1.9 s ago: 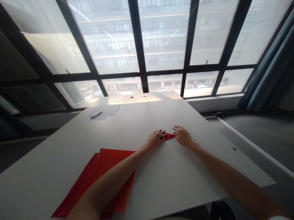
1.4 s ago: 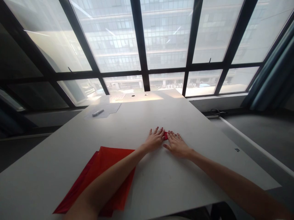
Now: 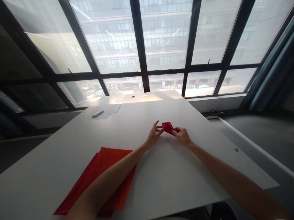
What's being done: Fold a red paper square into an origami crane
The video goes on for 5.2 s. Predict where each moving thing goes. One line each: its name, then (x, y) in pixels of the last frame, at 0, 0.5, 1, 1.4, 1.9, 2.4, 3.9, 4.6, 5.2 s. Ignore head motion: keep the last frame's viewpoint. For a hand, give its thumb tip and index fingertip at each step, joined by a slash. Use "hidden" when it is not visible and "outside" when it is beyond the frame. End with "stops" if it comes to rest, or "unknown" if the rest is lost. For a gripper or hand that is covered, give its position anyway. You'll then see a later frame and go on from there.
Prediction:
folded red origami paper: (167, 128) (166, 131) (167, 130) (169, 130) (172, 130) (171, 131) (171, 136) stops
left hand: (164, 129)/(160, 121) (166, 132)/(159, 119) (166, 131)/(160, 120) (166, 132)/(164, 128) (168, 135)/(166, 132) (165, 132)/(166, 127) (169, 140)/(166, 138) (168, 138)/(169, 135) (168, 140)/(169, 137)
right hand: (171, 130)/(171, 131) (169, 132)/(168, 127) (171, 132)/(170, 128) (171, 132)/(170, 127) (174, 130)/(172, 124) (173, 130)/(175, 128) (177, 138)/(173, 134) (177, 135)/(173, 133) (177, 136)/(173, 135)

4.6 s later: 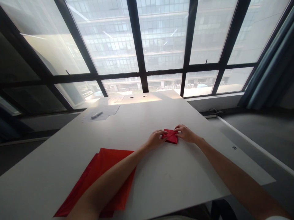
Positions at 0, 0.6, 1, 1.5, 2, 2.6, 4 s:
folded red origami paper: (171, 136) (170, 136) (169, 137) (167, 134) (167, 135) (166, 135) (165, 140)
left hand: (167, 138)/(168, 134) (168, 140)/(168, 136) (166, 138)/(166, 136) (161, 131)/(163, 131) (164, 133)/(164, 133) (163, 130)/(163, 130) (160, 131)/(162, 130)
right hand: (176, 134)/(172, 133) (176, 135)/(173, 135) (173, 133)/(170, 130) (171, 134)/(169, 132) (170, 135)/(167, 132) (172, 134)/(168, 132) (170, 134)/(165, 133)

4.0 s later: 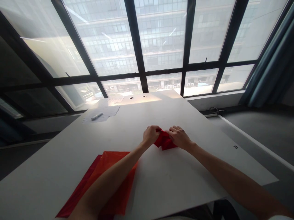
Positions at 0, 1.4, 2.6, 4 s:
folded red origami paper: (165, 140) (166, 141) (172, 135) (167, 135)
left hand: (161, 131)/(163, 131) (164, 133)/(165, 133) (164, 129)/(168, 127) (164, 130)/(166, 130)
right hand: (170, 134)/(165, 133) (169, 136)/(166, 138) (175, 129)/(174, 130) (171, 128)/(171, 130)

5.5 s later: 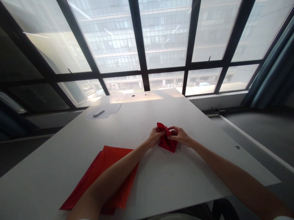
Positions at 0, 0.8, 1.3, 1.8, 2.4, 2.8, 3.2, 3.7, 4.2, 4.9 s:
folded red origami paper: (167, 138) (165, 138) (166, 139) (168, 136) (168, 136) (168, 140) (172, 141) (175, 140) (175, 136) (175, 134)
left hand: (167, 130)/(167, 129) (165, 129)/(166, 130) (166, 129)/(166, 129) (158, 123)/(167, 123) (168, 129)/(167, 129) (163, 125)/(165, 127) (159, 124)/(159, 118) (173, 139)/(177, 131) (173, 143)/(172, 132) (164, 135)/(168, 135)
right hand: (168, 137)/(166, 130) (169, 133)/(169, 133) (168, 132)/(168, 135) (169, 132)/(169, 132) (168, 134)/(169, 132) (168, 141)/(168, 135) (172, 142)/(171, 138) (175, 137)/(175, 127) (172, 145)/(171, 134) (174, 144)/(171, 134)

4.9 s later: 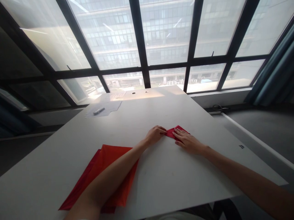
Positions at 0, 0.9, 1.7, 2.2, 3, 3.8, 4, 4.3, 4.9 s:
left hand: (166, 133)/(169, 133) (170, 140)/(176, 136) (171, 135)/(172, 135) (173, 137)/(175, 138) (173, 137)/(174, 138) (171, 136)/(173, 130) (172, 137)/(173, 129) (173, 139)/(173, 129) (165, 133)/(159, 125)

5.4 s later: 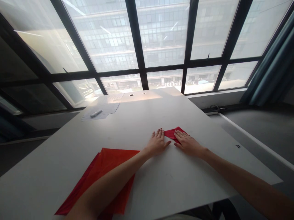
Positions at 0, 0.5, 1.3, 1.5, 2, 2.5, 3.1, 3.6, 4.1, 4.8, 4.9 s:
folded red origami paper: (174, 134) (176, 133) (176, 133) (176, 133) (179, 132) (180, 131) (180, 133) (179, 138) (175, 133) (171, 136) (171, 137)
left hand: (171, 141)/(165, 131) (161, 131)/(163, 131) (166, 138)/(168, 138) (166, 137)/(167, 138) (166, 137)/(168, 138) (171, 147)/(173, 134) (170, 143)/(173, 134) (165, 131)/(166, 125) (167, 134)/(168, 133) (175, 147)/(173, 133) (174, 148)/(173, 133)
right hand: (174, 143)/(173, 134) (178, 137)/(176, 135) (179, 137)/(176, 136) (180, 138)/(176, 135) (174, 144)/(169, 136) (174, 145)/(170, 135) (184, 131)/(184, 126) (185, 136)/(185, 130) (179, 136)/(177, 129) (182, 138)/(173, 136) (179, 139)/(173, 135)

